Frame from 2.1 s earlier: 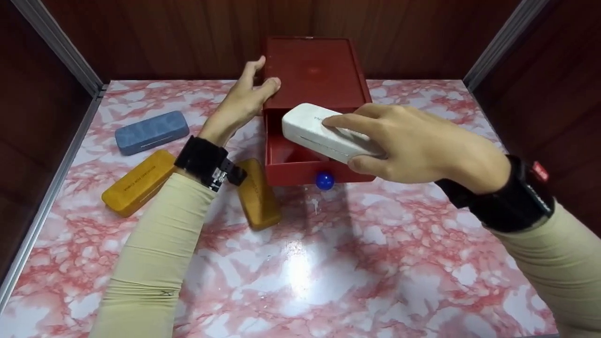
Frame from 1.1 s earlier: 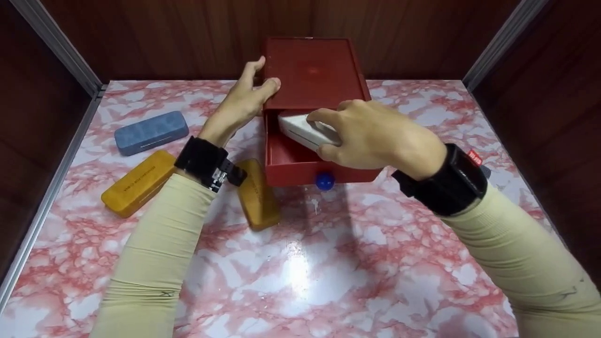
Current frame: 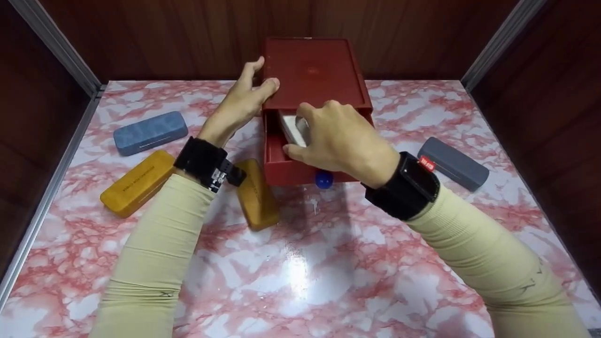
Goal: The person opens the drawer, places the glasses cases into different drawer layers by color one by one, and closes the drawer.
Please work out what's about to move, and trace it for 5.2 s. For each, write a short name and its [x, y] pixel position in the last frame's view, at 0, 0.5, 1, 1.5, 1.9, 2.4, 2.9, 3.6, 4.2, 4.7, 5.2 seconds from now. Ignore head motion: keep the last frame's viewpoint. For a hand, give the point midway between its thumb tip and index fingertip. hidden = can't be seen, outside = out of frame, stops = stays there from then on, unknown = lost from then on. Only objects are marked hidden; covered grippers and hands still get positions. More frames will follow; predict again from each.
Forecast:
white glasses case: [295, 131] [288, 132] stops
right hand: [300, 136] [291, 139] [292, 142] [294, 137] [316, 133] [337, 160] [342, 180] [331, 193] [326, 187] [321, 180] [319, 176]

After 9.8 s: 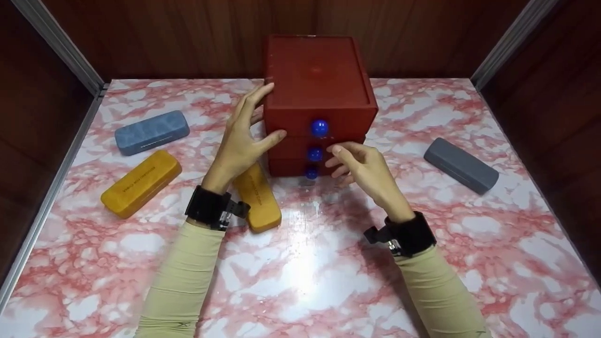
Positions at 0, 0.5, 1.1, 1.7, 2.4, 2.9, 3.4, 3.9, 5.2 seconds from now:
red drawer with blue knob: [316, 148] [316, 148] [315, 149] [315, 151] [316, 159] [316, 164] [317, 168] [318, 174] [318, 192]
right hand: [335, 146] [324, 153] [317, 156] [318, 160] [320, 172] [324, 181] [324, 186] [330, 193] [329, 210]

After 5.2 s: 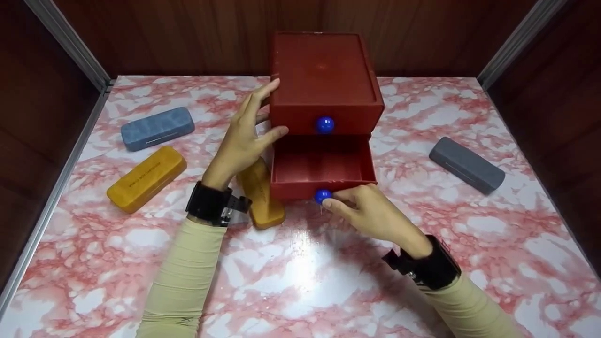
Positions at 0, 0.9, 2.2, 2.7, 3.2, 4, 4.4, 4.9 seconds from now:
gray glasses case: [467, 165] [467, 165] [467, 165] [467, 165] [467, 165] [461, 162] [460, 163] [449, 165]
right hand: [333, 207] [339, 215] [384, 181] [423, 148] [447, 144] [466, 160] [467, 162] [458, 164]

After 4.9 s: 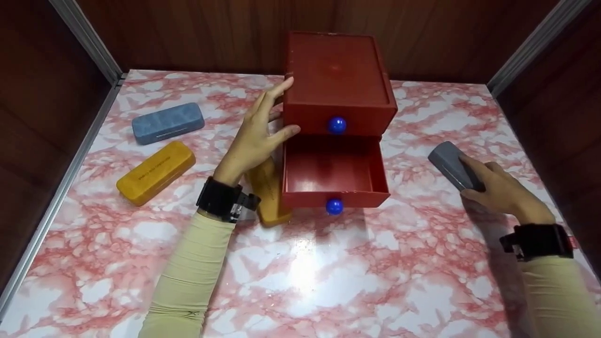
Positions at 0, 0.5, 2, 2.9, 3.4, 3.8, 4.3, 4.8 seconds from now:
gray glasses case: [459, 170] [455, 170] [426, 163] [372, 165] [349, 161] [347, 159] stops
right hand: [466, 169] [459, 169] [435, 171] [379, 168] [357, 161] [358, 161] stops

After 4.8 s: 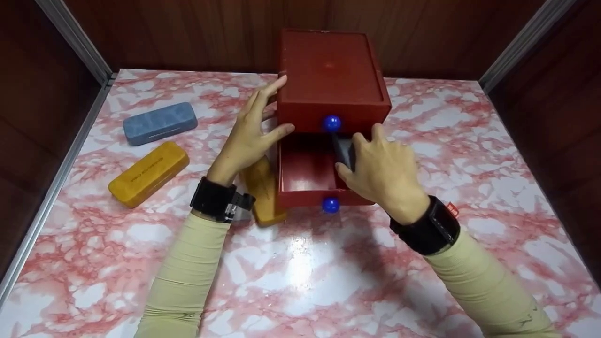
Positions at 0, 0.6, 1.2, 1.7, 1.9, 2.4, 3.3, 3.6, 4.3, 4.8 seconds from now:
left hand: [295, 99] [296, 99] [295, 99] [295, 99] [296, 99] [295, 98] [295, 99] [296, 99] [289, 101] [283, 106]
right hand: [355, 155] [361, 158] [364, 141] [383, 119] [388, 114] [401, 99] [375, 100] [370, 103] stops

